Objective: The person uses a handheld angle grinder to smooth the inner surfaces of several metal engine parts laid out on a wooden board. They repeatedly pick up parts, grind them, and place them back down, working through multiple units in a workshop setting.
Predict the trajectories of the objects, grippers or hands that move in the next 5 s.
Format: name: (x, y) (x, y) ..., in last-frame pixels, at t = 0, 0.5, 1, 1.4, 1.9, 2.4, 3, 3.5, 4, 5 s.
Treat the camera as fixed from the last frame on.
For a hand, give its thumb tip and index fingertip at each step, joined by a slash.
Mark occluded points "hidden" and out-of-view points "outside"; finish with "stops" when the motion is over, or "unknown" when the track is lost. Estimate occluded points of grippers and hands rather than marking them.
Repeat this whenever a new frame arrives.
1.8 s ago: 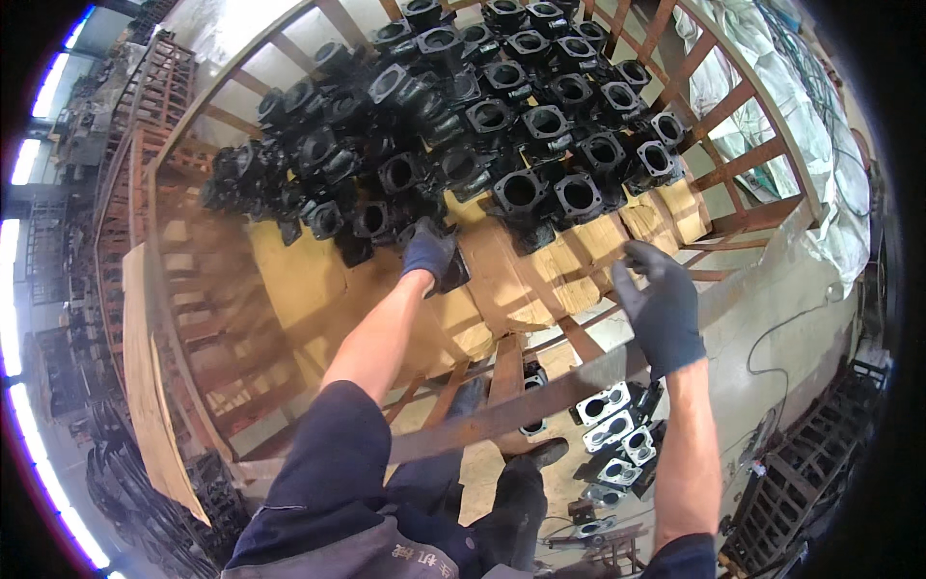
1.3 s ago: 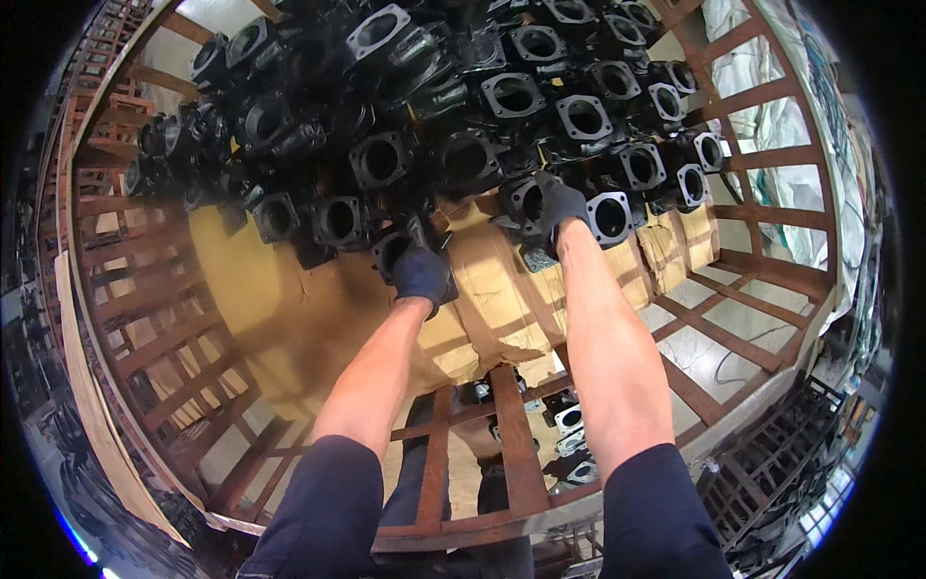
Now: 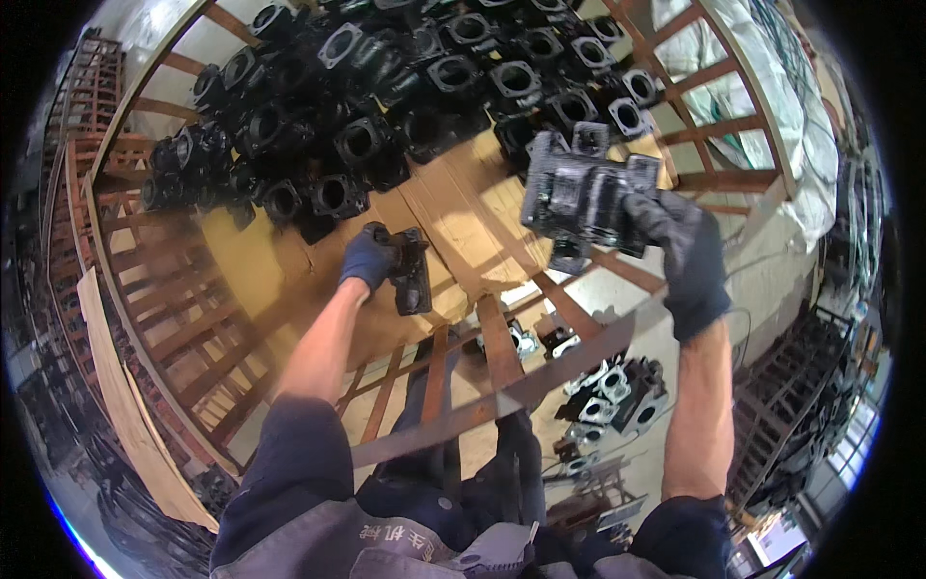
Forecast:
black flanged metal casting: (402, 266) (322, 352) (526, 502) (502, 449) (487, 424) (497, 424) (495, 424) (492, 430) (522, 425) (528, 408)
black flanged metal casting: (590, 198) (726, 446) (579, 488) (548, 447) (540, 392) (541, 388) (525, 376) (536, 385) stops
left hand: (393, 243)/(384, 234) (264, 382)/(230, 303) (513, 521)/(533, 492) (498, 459)/(504, 442) (480, 440)/(489, 429) (486, 444)/(494, 430) (483, 442)/(495, 432) (490, 440)/(500, 426) (521, 435)/(532, 422) (507, 435)/(506, 433)
right hand: (640, 203)/(628, 205) (756, 472)/(751, 452) (576, 487)/(573, 488) (547, 448)/(546, 445) (539, 392)/(533, 394) (535, 398)/(538, 394) (514, 377)/(510, 381) (521, 421)/(513, 419) (531, 438)/(528, 435) (523, 423)/(522, 423)

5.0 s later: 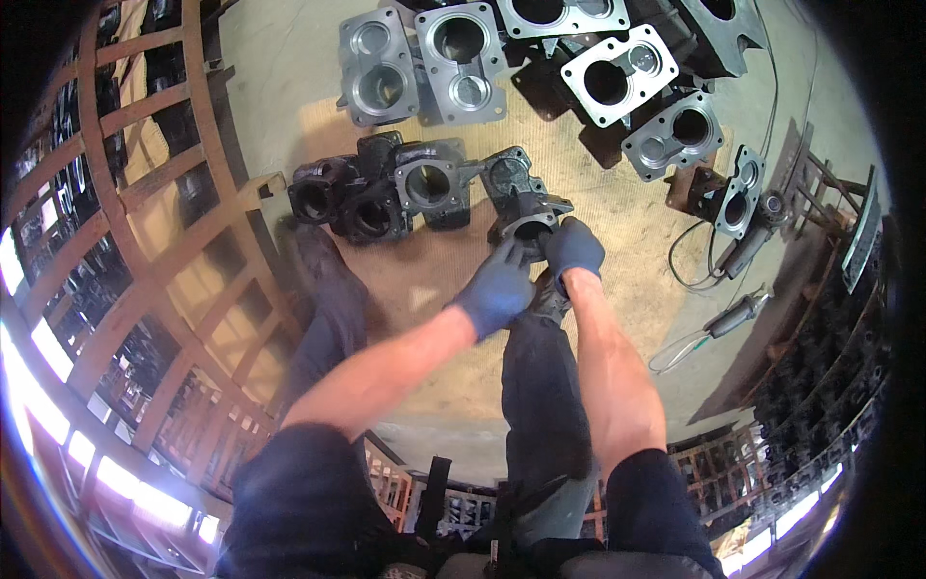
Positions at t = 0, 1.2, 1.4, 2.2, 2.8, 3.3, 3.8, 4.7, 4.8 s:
black flanged metal casting: (524, 210) (502, 198) stops
black flanged metal casting: hidden hidden hidden (159, 344) (176, 338) (182, 347) (188, 364) hidden hidden
black flanged metal casting: hidden hidden hidden (142, 319) (142, 319) (149, 324) (147, 352) hidden hidden
left hand: (517, 292)/(518, 286) (417, 361)/(423, 346) (240, 471)/(226, 445) (155, 319)/(149, 327) (170, 313)/(177, 319) (179, 329)/(185, 332) (187, 353)/(196, 356) unknown
right hand: (550, 236)/(561, 233) (549, 215)/(557, 230) (480, 221)/(499, 217) (32, 325)/(32, 319) stops

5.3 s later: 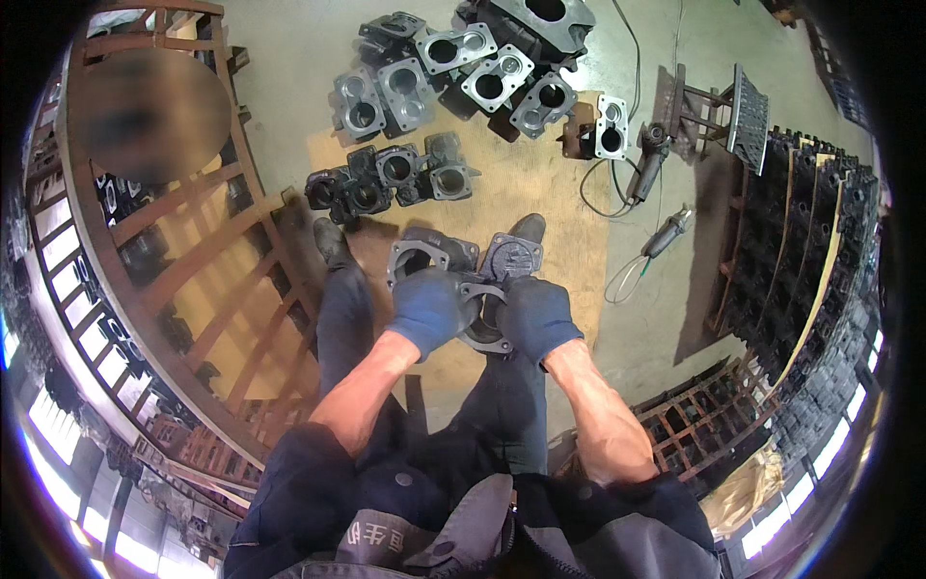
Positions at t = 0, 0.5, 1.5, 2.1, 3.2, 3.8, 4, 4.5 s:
black flanged metal casting: (430, 262) (412, 284) (490, 182) (450, 286) (420, 308) (466, 248) (512, 223) (544, 219)
black flanged metal casting: (496, 294) (522, 229) (591, 243) (569, 211) (506, 165) (501, 160) stops
left hand: (479, 305)/(455, 296) (436, 279)/(424, 279) (520, 199)/(513, 191) (474, 287)/(471, 276) (429, 303)/(425, 299) (486, 264)/(489, 263) (531, 250)/(533, 249) (570, 238)/(565, 242)
right hand: (506, 304)/(512, 301) (539, 247)/(542, 239) (597, 252)/(604, 256) (578, 223)/(582, 226) (492, 183)/(507, 181) (521, 225)/(521, 228) (549, 224)/(553, 223) (574, 206)/(582, 206)

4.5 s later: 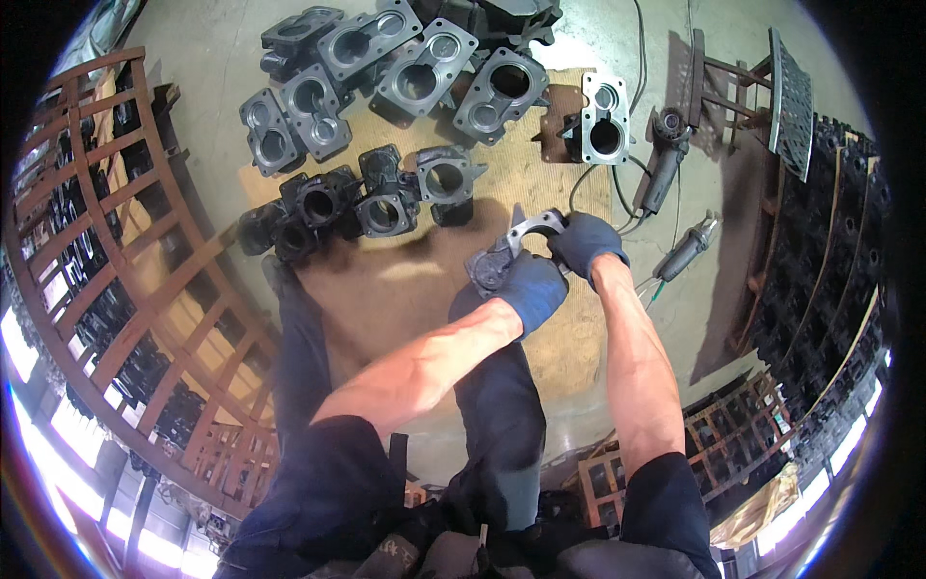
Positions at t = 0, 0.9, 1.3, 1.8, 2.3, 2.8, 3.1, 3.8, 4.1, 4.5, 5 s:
black flanged metal casting: (521, 249) (518, 202) (531, 197) (524, 199) (515, 200) stops
black flanged metal casting: hidden hidden hidden hidden (97, 365) (139, 321) (141, 321) (170, 337) (185, 331) (190, 319) (192, 318)
black flanged metal casting: hidden hidden hidden hidden (115, 303) (115, 303) (115, 303) (115, 303) (115, 303) (135, 298) (81, 354)
left hand: (547, 285)/(541, 289) (373, 371)/(374, 363) (388, 370)/(388, 363) (169, 458)/(155, 448) (112, 372)/(105, 374) (129, 299)/(132, 301) (130, 304)/(139, 305) (171, 325)/(174, 319) (182, 315)/(186, 310) (191, 308)/(190, 297) (188, 302)/(195, 299)
right hand: (554, 241)/(568, 237) (511, 225)/(511, 235) (525, 219)/(526, 223) (423, 200)/(430, 192) (38, 337)/(31, 327) (60, 318)/(57, 311) (60, 320)/(57, 312) (63, 314)/(60, 301) (105, 299)/(98, 284) (131, 277)/(132, 270) (70, 323)/(72, 316)

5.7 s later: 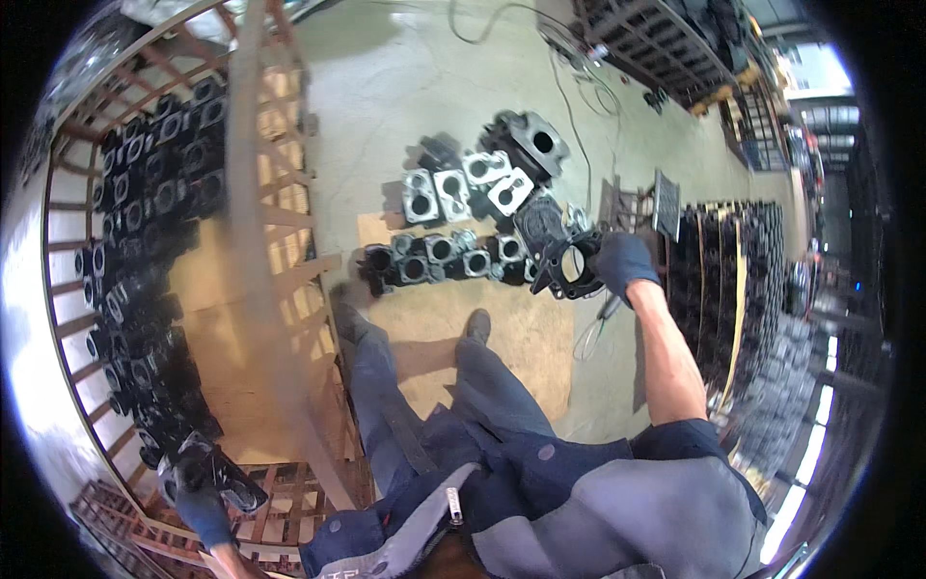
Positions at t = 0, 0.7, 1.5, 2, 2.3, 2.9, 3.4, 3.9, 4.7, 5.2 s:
black flanged metal casting: (211, 472) (485, 365) (587, 334) (568, 310) (568, 304) (570, 293) (576, 294) (565, 294) (584, 278) (568, 256)
black flanged metal casting: (557, 249) (618, 365) (584, 287) (560, 302) (559, 308) (558, 296) stops
casting with shiny rectangular face: (580, 231) (580, 231) (580, 231) (580, 231) (580, 231) (580, 231) (580, 231) (573, 223) (573, 204) (573, 204)
left hand: (198, 471)/(188, 458) (473, 385)/(482, 371) (583, 353)/(585, 341) (567, 333)/(571, 324) (565, 325)/(569, 317) (569, 317)/(570, 311) (578, 319)/(579, 312) (567, 320)/(571, 314) (589, 296)/(591, 293) (575, 264)/(574, 262)
right hand: (586, 255)/(598, 253) (620, 383)/(628, 380) (579, 307)/(580, 309) (554, 321)/(556, 325) (547, 331)/(546, 334) (588, 279)/(593, 282) (579, 255)/(570, 259) (567, 245)/(566, 244) (585, 281)/(578, 285) (598, 316)/(594, 320)

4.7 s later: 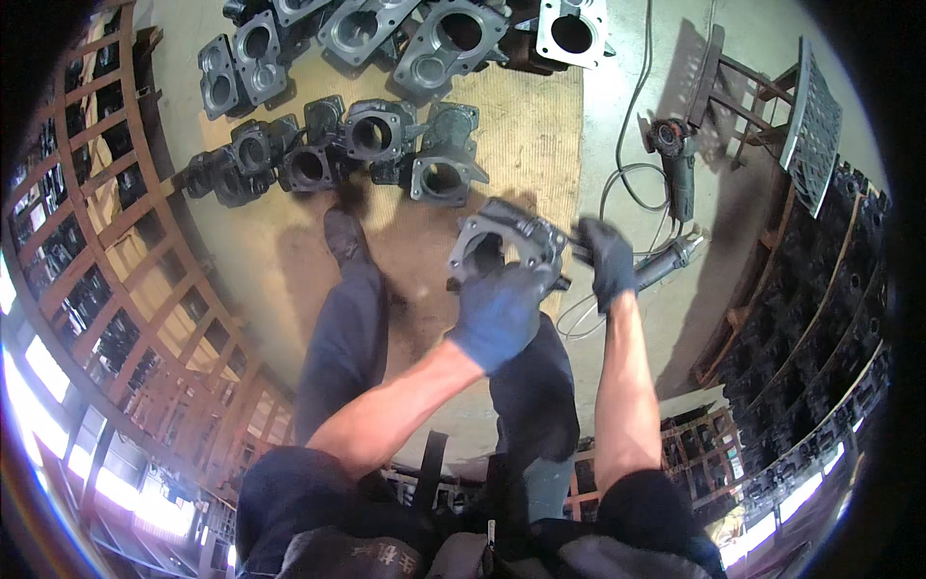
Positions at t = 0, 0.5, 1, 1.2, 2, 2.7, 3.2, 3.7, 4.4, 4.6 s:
black flanged metal casting: (506, 248) (548, 153) (541, 166) (541, 166) (527, 163) (505, 155) (527, 162) stops
black flanged metal casting: (492, 247) (492, 247) (492, 247) (487, 270) (547, 235) (556, 179) (567, 191) stops
gray straight grinder with wire brush: (663, 262) (663, 262) (663, 262) (663, 262) (663, 262) (663, 262) (663, 262) (663, 262) (654, 313) (667, 335)
left hand: (537, 289)/(550, 279) (577, 172)/(581, 167) (518, 226)/(516, 199) (436, 306)/(433, 287) (512, 147)/(523, 120) (486, 132)/(496, 109) (501, 377)/(504, 343) (564, 372)/(561, 354) (587, 368)/(596, 346) (629, 402)/(622, 374)
right hand: (590, 221)/(580, 221) (609, 297)/(605, 296) (539, 275)/(541, 269) (484, 296)/(494, 281) (539, 261)/(546, 256) (560, 194)/(560, 192) (590, 305)/(588, 306) (645, 278)/(662, 283) (650, 315)/(642, 307) (652, 367)/(641, 345)

